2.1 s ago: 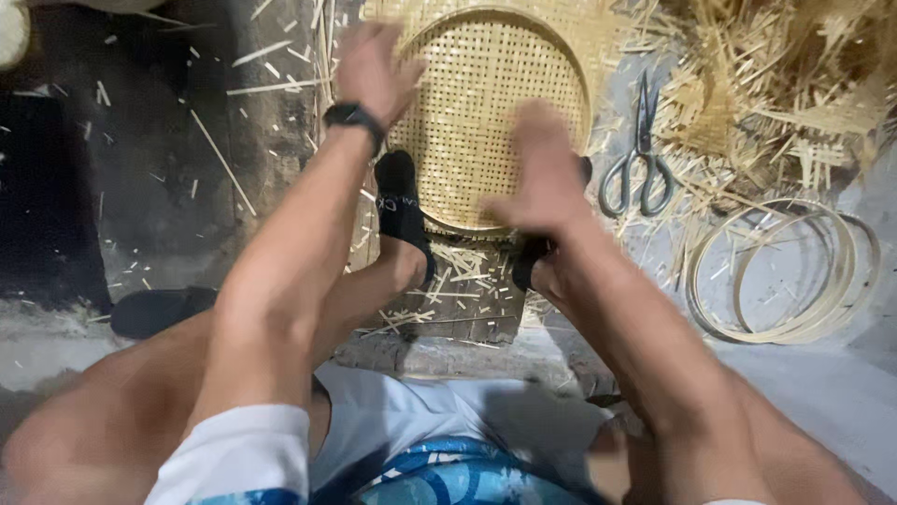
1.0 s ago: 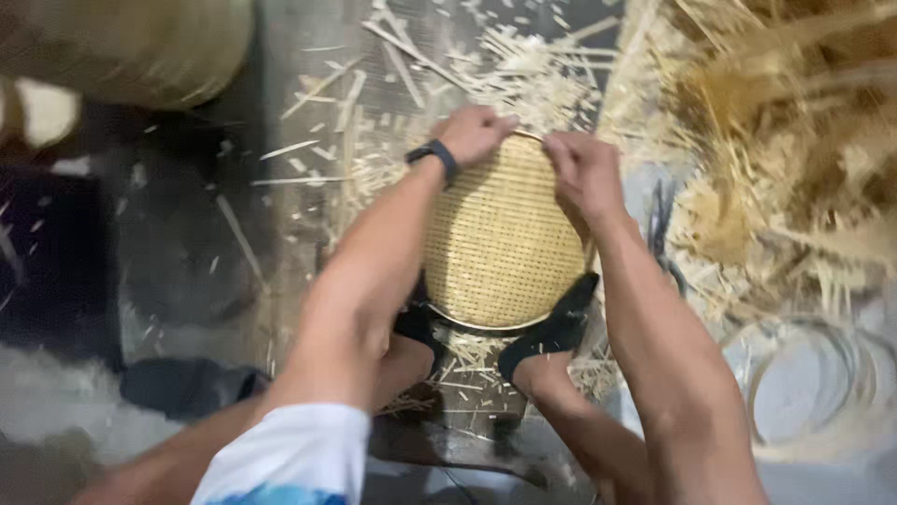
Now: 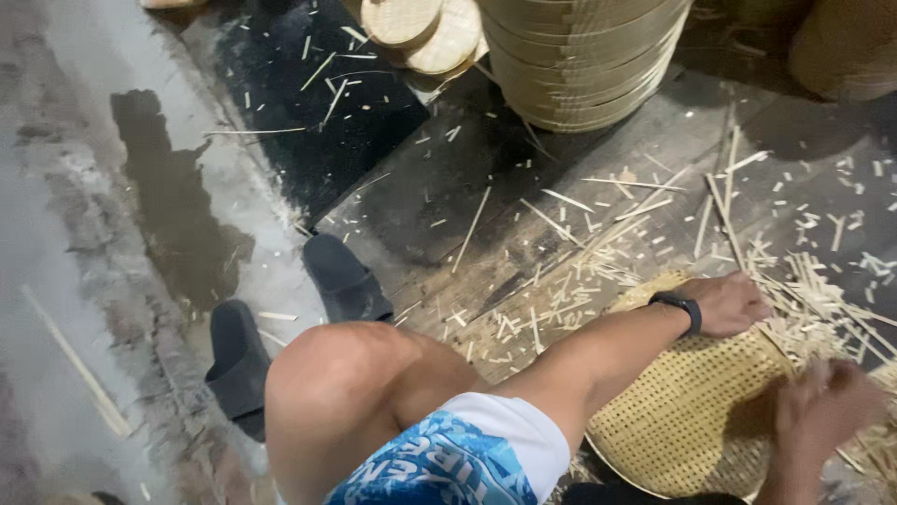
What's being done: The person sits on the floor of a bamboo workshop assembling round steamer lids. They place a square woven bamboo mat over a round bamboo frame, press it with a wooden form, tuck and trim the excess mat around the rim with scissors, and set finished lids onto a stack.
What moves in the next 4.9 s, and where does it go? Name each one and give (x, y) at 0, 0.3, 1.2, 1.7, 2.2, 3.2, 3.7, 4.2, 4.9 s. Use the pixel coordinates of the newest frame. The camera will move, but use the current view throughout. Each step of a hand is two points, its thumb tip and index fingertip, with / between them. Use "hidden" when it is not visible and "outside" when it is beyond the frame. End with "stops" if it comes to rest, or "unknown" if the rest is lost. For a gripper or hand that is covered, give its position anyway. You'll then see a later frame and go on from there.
round woven bamboo lid with hoop rim: (687, 404) (675, 392) (694, 382) (685, 398) (699, 427) (668, 436) (651, 424) (649, 417) (644, 419)
round wooden form with handle: hidden hidden hidden hidden (702, 423) (668, 436) (651, 424) (649, 417) (644, 419)
large metal scissors: outside outside outside outside outside outside outside outside (711, 496)
left hand: (792, 304)/(773, 300) (678, 285)/(660, 313) (620, 301)/(603, 279) (650, 283)/(628, 288) (637, 312)/(639, 296) (631, 414)/(657, 361) (666, 488)/(705, 430) (676, 498)/(700, 461) (621, 488)/(656, 474)
right hand: (812, 363)/(814, 372) (731, 297)/(756, 313) (776, 400)/(748, 395) (803, 456)/(769, 435) outside (695, 465)/(751, 461) outside outside outside

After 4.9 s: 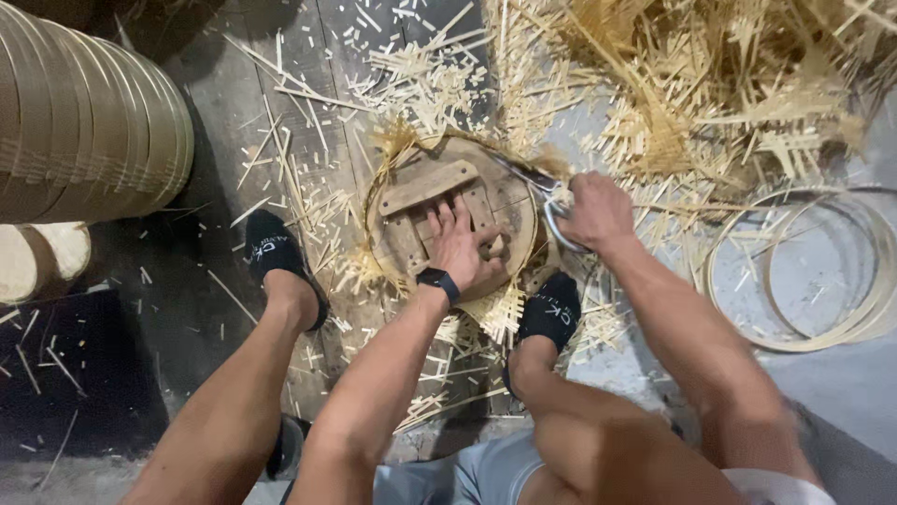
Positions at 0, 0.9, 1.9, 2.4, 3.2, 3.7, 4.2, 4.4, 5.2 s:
round woven bamboo lid with hoop rim: (451, 216) (445, 218) (432, 226) stops
round wooden form with handle: (451, 216) (445, 218) (432, 227) stops
large metal scissors: (547, 192) (543, 171) (535, 191) (531, 183) (514, 173) (500, 166) (540, 187) (522, 172) (501, 167)
left hand: (496, 265)/(500, 229) (483, 249)/(458, 208) (498, 216)/(426, 184) (499, 249)/(450, 190) (471, 291)/(472, 215) (499, 212)/(439, 196) (493, 261)/(459, 212) (488, 271)/(463, 216) (445, 295)/(464, 243)
right hand: (558, 213)/(587, 197) (551, 200)/(578, 183) (559, 201)/(568, 187) (559, 199)/(574, 176) (543, 189)/(564, 161) (533, 194)/(557, 169) (567, 201)/(582, 195) (559, 192)/(570, 187) (536, 167)/(554, 163)

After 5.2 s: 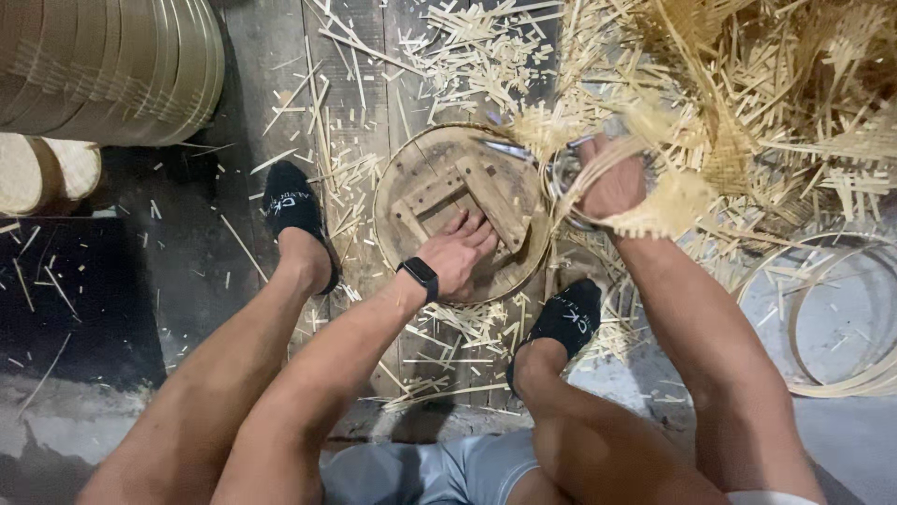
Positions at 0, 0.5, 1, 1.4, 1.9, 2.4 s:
round woven bamboo lid with hoop rim: (461, 213) (465, 219) (465, 225) (463, 225) (459, 231) (460, 237)
round wooden form with handle: (461, 213) (465, 219) (465, 225) (463, 227) (459, 234) (459, 241)
large metal scissors: (547, 161) (560, 180) (573, 188) (552, 169) (714, 163) (670, 168)
woven bamboo mat offcut: (631, 168) (631, 168) (631, 168) (617, 157) (730, 140) (688, 56)
left hand: (462, 283)/(492, 233) (460, 281)/(491, 248) (458, 281)/(493, 256) (448, 286)/(483, 265) (462, 222)/(460, 219) (481, 159)/(475, 145)
right hand: (582, 167)/(601, 166) (586, 202)/(599, 186) (597, 205)/(620, 204) (582, 176)/(605, 174) (676, 197)/(690, 196) (650, 170)/(657, 178)

